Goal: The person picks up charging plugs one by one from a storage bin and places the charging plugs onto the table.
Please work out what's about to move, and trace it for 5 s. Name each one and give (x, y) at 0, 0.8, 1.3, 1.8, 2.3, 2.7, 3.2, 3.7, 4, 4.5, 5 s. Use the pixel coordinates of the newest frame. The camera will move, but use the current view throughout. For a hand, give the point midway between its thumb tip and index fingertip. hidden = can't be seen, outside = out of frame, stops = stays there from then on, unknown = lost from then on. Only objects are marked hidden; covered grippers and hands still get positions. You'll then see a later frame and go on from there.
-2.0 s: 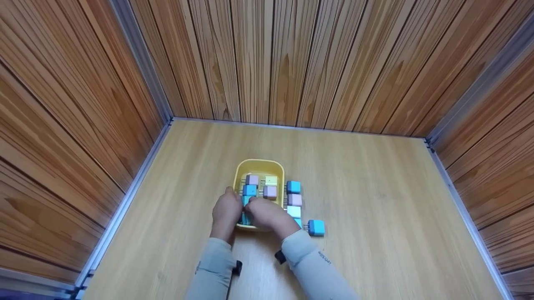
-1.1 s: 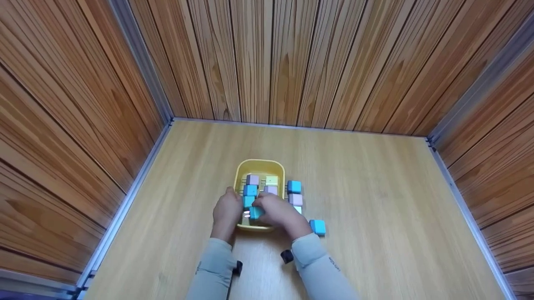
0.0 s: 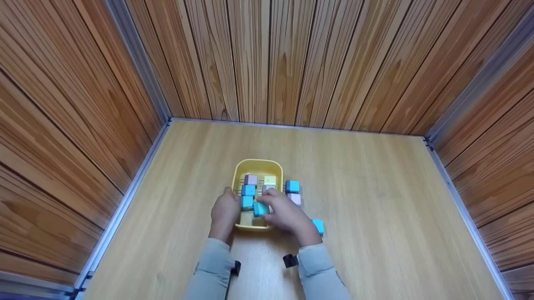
teal charging plug: (261, 209) (272, 206) (283, 203) (293, 200) (302, 201) (306, 203) (310, 206) (313, 208) stops
right hand: (262, 207) (274, 205) (285, 201) (294, 199) (303, 200) (308, 203) (312, 205) (315, 206) (315, 208) stops

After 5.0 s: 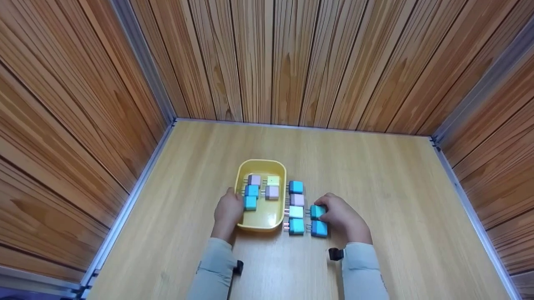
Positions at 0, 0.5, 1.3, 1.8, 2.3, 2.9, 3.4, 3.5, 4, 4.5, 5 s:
right hand: (321, 211) (320, 211) (313, 201) (303, 197) (290, 195) (279, 195) (274, 197) (274, 196) (270, 196) (258, 200) (255, 204)

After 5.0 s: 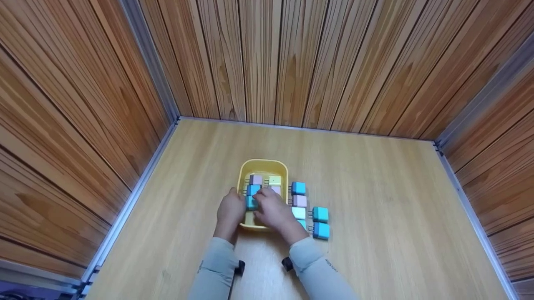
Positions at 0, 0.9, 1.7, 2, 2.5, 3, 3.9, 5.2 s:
teal charging plug: (251, 203) (250, 203) (249, 205) (249, 204) (247, 205) (258, 206) (276, 201) (297, 194)
right hand: (258, 204) (256, 206) (256, 207) (255, 208) (254, 205) (261, 205) (278, 201) (299, 193)

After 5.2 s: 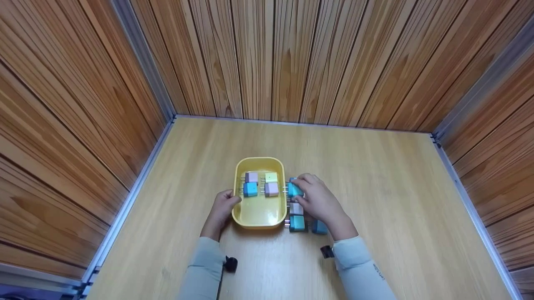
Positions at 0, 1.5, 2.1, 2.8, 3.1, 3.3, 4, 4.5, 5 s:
teal charging plug: (295, 190) (309, 189) (314, 191) (317, 193) stops
right hand: (297, 189) (311, 188) (317, 192) (319, 192) stops

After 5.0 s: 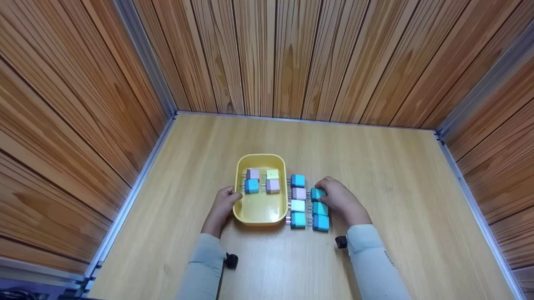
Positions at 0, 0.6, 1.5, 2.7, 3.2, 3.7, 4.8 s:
right hand: (321, 193) (320, 191) (303, 184) (276, 189) (269, 189) (268, 187) (269, 184)

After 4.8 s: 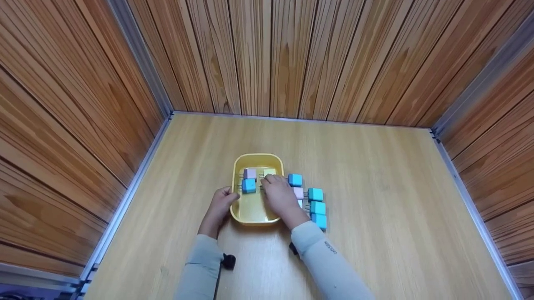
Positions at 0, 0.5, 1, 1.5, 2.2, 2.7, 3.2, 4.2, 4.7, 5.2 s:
pink charging plug: hidden hidden hidden hidden hidden (266, 188) (266, 190) (276, 183) (285, 181) (291, 182)
right hand: (267, 184) (268, 183) (269, 184) (270, 184) (270, 184) (271, 187) (270, 188) (280, 180) (289, 178) (295, 179)

